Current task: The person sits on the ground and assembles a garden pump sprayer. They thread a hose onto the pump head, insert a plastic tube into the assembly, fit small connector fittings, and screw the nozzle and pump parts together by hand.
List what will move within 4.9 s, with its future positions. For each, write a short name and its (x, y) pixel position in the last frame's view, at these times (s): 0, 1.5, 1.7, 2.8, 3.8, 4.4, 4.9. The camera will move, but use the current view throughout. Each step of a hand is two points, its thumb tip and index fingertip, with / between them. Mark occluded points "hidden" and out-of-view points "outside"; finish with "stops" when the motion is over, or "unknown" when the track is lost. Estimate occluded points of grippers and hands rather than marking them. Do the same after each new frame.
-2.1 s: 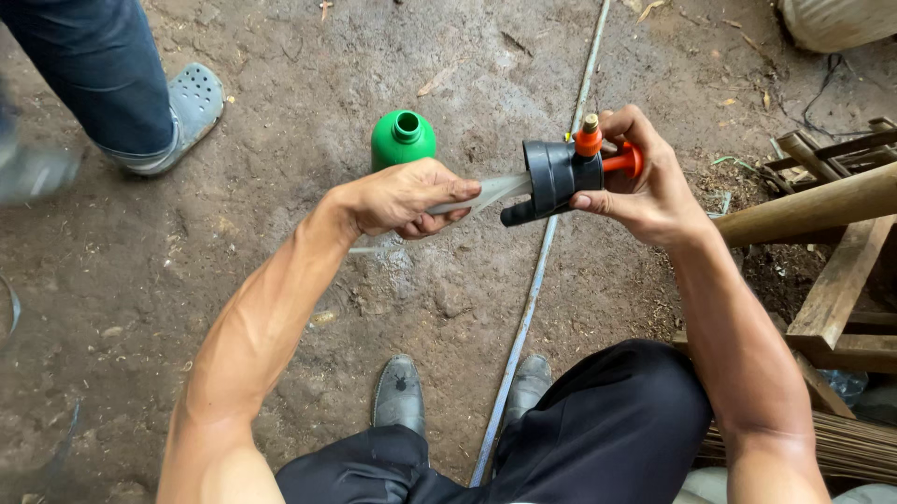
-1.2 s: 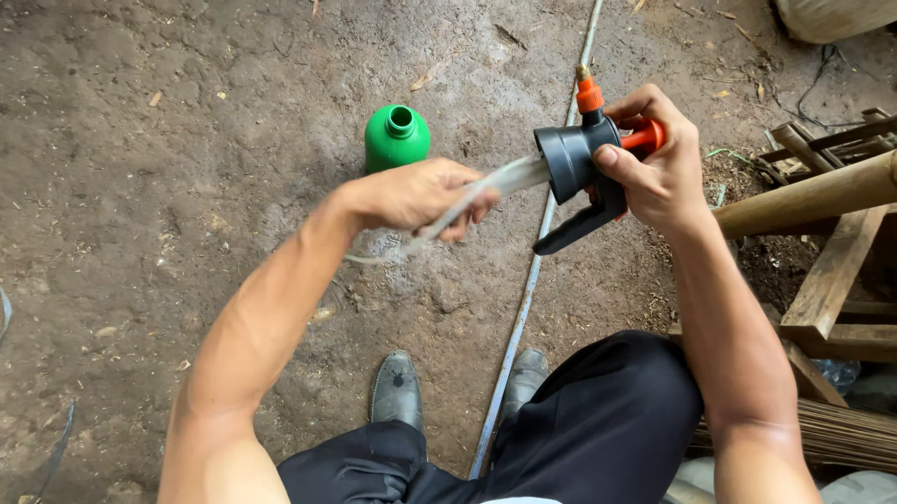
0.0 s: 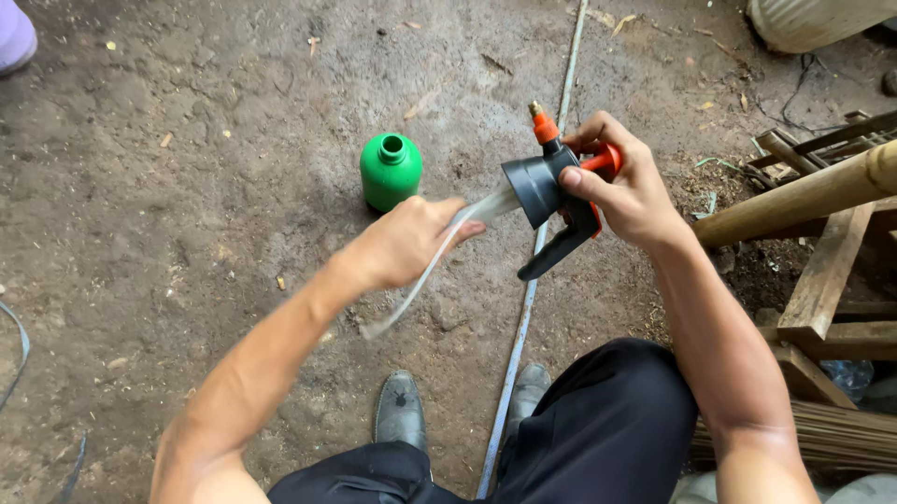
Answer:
black and orange sprayer pump head with hose: (544, 185) (431, 131) (417, 183) (400, 169) (375, 235) (399, 170) (406, 188)
translucent plastic pump cylinder: (474, 211) (389, 159) (380, 209) (356, 187) (344, 248) (352, 192) (365, 211)
left hand: (475, 230)/(455, 232) (431, 151)/(406, 154) (419, 207)/(424, 214) (365, 174)/(357, 189) (379, 253)/(378, 248) (372, 201)/(352, 196) (381, 219)/(345, 225)
right hand: (559, 171)/(571, 149) (410, 100)/(432, 80) (411, 185)/(419, 136) (386, 141)/(405, 118) (381, 256)/(381, 197) (382, 150)/(402, 125) (404, 159)/(413, 152)

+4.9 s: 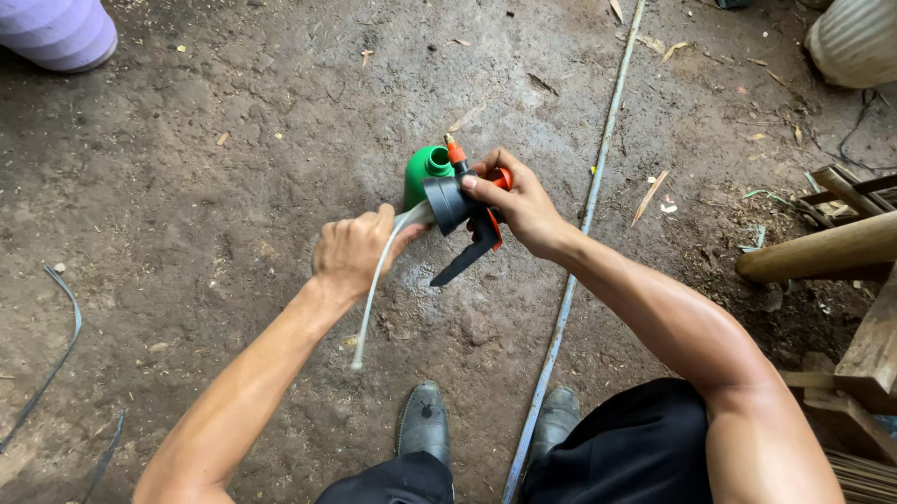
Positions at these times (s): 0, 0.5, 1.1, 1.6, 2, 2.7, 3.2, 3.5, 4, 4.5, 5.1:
black and orange sprayer pump head with hose: (454, 202) (454, 207) (469, 190) (558, 149) (466, 188) (400, 270) (437, 272) (417, 254) (400, 245) (438, 250) (450, 252)
translucent plastic pump cylinder: (408, 220) (407, 232) (420, 215) (498, 180) (365, 168) (303, 233) (342, 233) (317, 232) (297, 238) (349, 237) (358, 240)
left hand: (423, 229)/(387, 232) (428, 235)/(428, 236) (443, 222)/(419, 222) (455, 232)/(441, 187) (337, 145)/(367, 149) (269, 194)/(291, 226) (257, 219)/(330, 236) (215, 233)/(305, 235) (207, 219)/(274, 237) (265, 212)/(317, 234) (273, 219)/(325, 241)
right hand: (456, 173)/(464, 167) (463, 208)/(477, 173) (468, 174)/(484, 153) (572, 98)/(558, 101) (498, 181)/(494, 195) (472, 306)/(490, 317) (470, 291)/(478, 297) (480, 279)/(495, 289) (499, 265)/(512, 271) (491, 269)/(504, 272) (488, 266)/(491, 268)

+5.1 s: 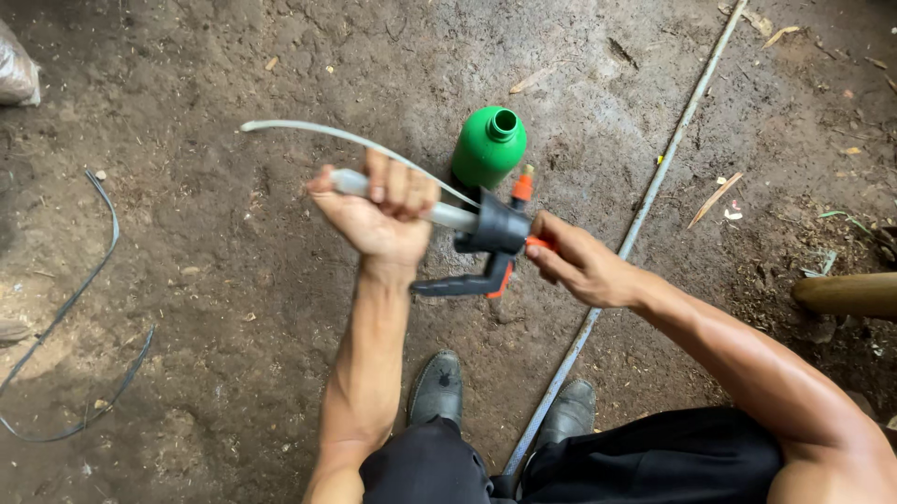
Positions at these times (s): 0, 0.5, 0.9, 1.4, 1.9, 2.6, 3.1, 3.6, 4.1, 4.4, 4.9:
black and orange sprayer pump head with hose: (498, 228) (506, 236) (506, 240) (504, 235) (445, 212) (494, 236) (479, 233) (487, 256) (488, 278) (483, 280) (487, 295)
translucent plastic pump cylinder: (404, 200) (439, 215) (434, 215) (414, 214) (331, 206) (407, 218) (386, 224) (462, 239) (477, 243) (478, 244) (487, 246)
left hand: (320, 164)/(370, 195) (329, 187)/(419, 212) (318, 184)/(409, 212) (297, 180)/(385, 209) (230, 180)/(294, 204) (324, 183)/(376, 214) (294, 191)/(353, 219) (450, 219)/(468, 249) (430, 216)/(485, 247) (424, 211)/(484, 247) (473, 200)/(505, 205)
right hand: (533, 250)/(535, 251) (524, 255)/(512, 252) (530, 262)/(524, 270) (565, 257)/(576, 276) (584, 233)/(585, 249) (541, 253)/(538, 265) (531, 260)/(530, 253) (538, 208)/(530, 161) (514, 229)/(511, 214) (524, 219)/(521, 209) (524, 216)/(527, 213)

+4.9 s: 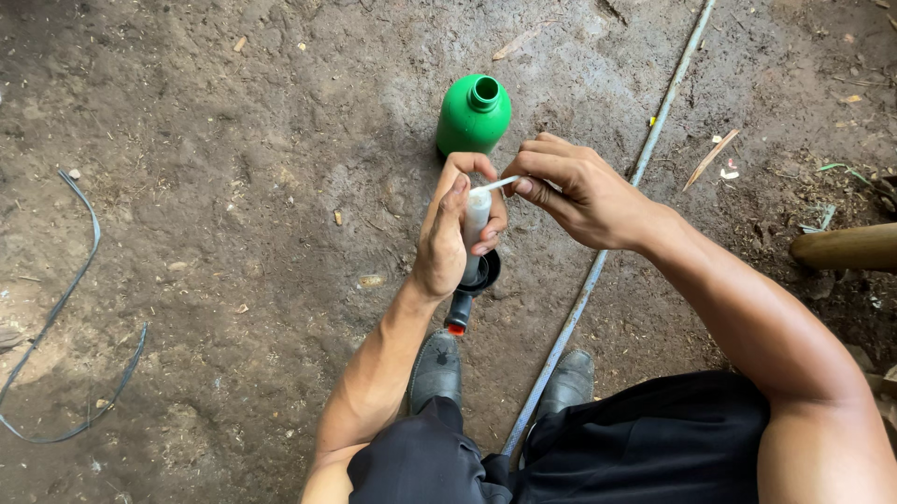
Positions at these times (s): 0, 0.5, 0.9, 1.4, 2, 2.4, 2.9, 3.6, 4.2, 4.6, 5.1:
black and orange sprayer pump head with hose: (478, 274) (490, 301) (481, 253) (482, 215) (544, 191) (526, 221) (510, 226) (502, 228) (480, 253) (490, 237) (487, 240)
translucent plastic pump cylinder: (475, 224) (483, 237) (423, 203) (377, 196) (470, 163) (446, 213) (425, 214) (422, 219) (413, 252) (413, 223) (407, 223)
left hand: (457, 176)/(492, 180) (453, 169)/(510, 179) (358, 151)/(404, 171) (253, 157)/(330, 185) (443, 158)/(432, 141) (476, 201)/(454, 207) (450, 204)/(438, 194) (442, 216)/(423, 211) (423, 267)/(418, 257) (435, 227)/(412, 225) (424, 214)/(409, 207)
right hand: (512, 190)/(515, 186) (501, 181)/(505, 185) (534, 155)/(534, 117) (526, 237)/(535, 251) (543, 201)/(548, 203) (514, 241)/(543, 210) (503, 241)/(525, 209) (510, 253)/(511, 213) (500, 282)/(487, 228) (501, 262)/(494, 210) (499, 258)/(491, 216)

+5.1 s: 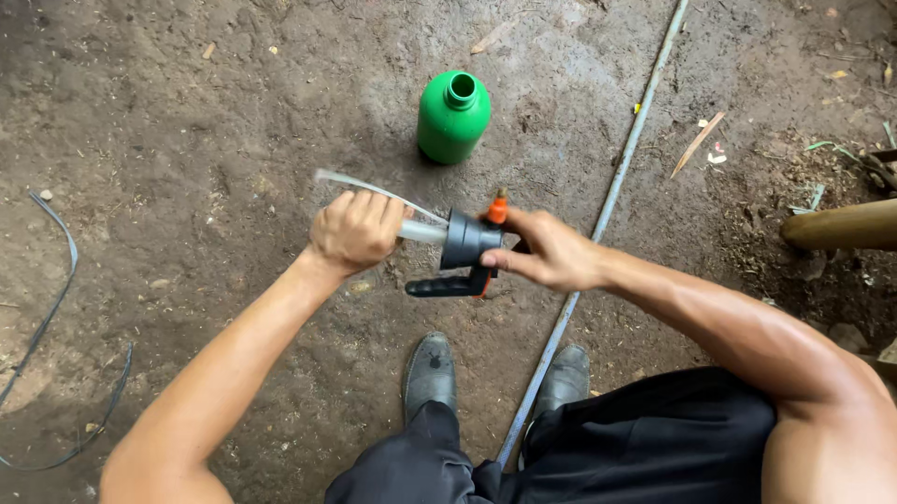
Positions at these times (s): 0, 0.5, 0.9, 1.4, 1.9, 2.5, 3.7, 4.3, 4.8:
black and orange sprayer pump head with hose: (471, 242) (477, 238) (491, 238) (528, 229) (557, 230) (577, 224) (479, 313) (482, 334) (491, 319)
translucent plastic pump cylinder: (391, 227) (381, 227) (391, 240) (379, 238) (348, 229) (392, 166) (395, 257) (424, 257) (429, 282)
left hand: (408, 217)/(391, 210) (415, 225)/(395, 206) (410, 249)/(351, 260) (379, 275)/(349, 259) (333, 246)/(325, 242) (494, 206)/(499, 164) (490, 253)/(467, 245) (503, 269)/(485, 256) (506, 274)/(513, 263)
right hand: (484, 260)/(474, 217) (489, 255)/(477, 212) (510, 257)/(488, 213) (549, 245)/(523, 199) (593, 241)/(562, 199) (634, 226)/(590, 227) (521, 240)/(515, 202) (525, 236)/(520, 226) (541, 207)/(532, 203)

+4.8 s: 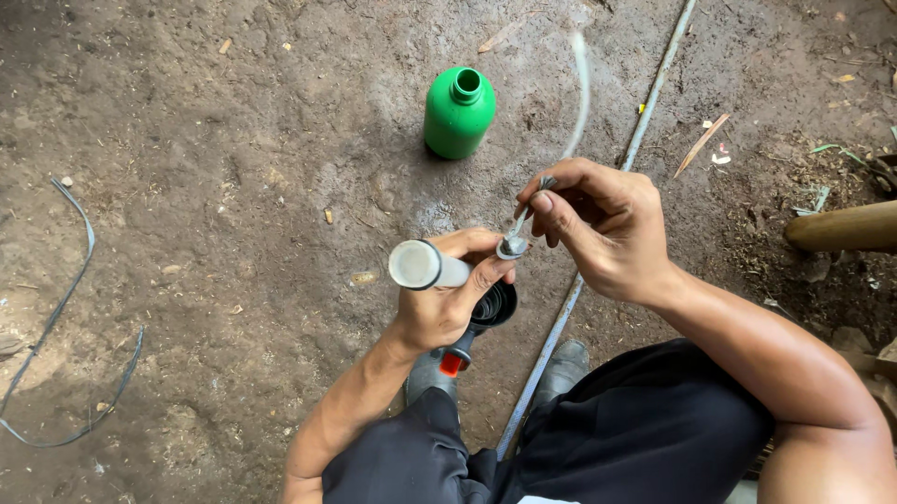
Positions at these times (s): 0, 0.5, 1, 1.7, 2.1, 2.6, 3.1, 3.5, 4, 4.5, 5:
black and orange sprayer pump head with hose: (489, 305) (487, 303) (482, 304) (486, 302) (491, 310) (490, 308) (484, 323) (485, 318) (479, 323) (471, 326) (467, 327)
translucent plastic pump cylinder: (430, 267) (441, 233) (428, 232) (467, 255) (469, 260) (480, 258) (484, 241) (488, 242) (484, 234) (479, 219) (481, 210)
left hand: (505, 261)/(512, 252) (507, 245)/(507, 211) (500, 246)/(499, 222) (513, 254)/(493, 250) (513, 257)/(511, 218) (511, 254)/(510, 223) (517, 251)/(501, 236) (520, 251)/(495, 240) (513, 248)/(491, 238) (507, 244)/(490, 222) (510, 238)/(489, 227)
right hand: (540, 197)/(531, 193) (580, 224)/(563, 224) (543, 221)/(538, 197) (527, 245)/(530, 228) (542, 224)/(547, 217) (541, 226)/(544, 214) (545, 222)/(547, 211) (526, 253)/(522, 219) (515, 265)/(515, 219) (518, 242)/(514, 219) (519, 234)/(513, 214)

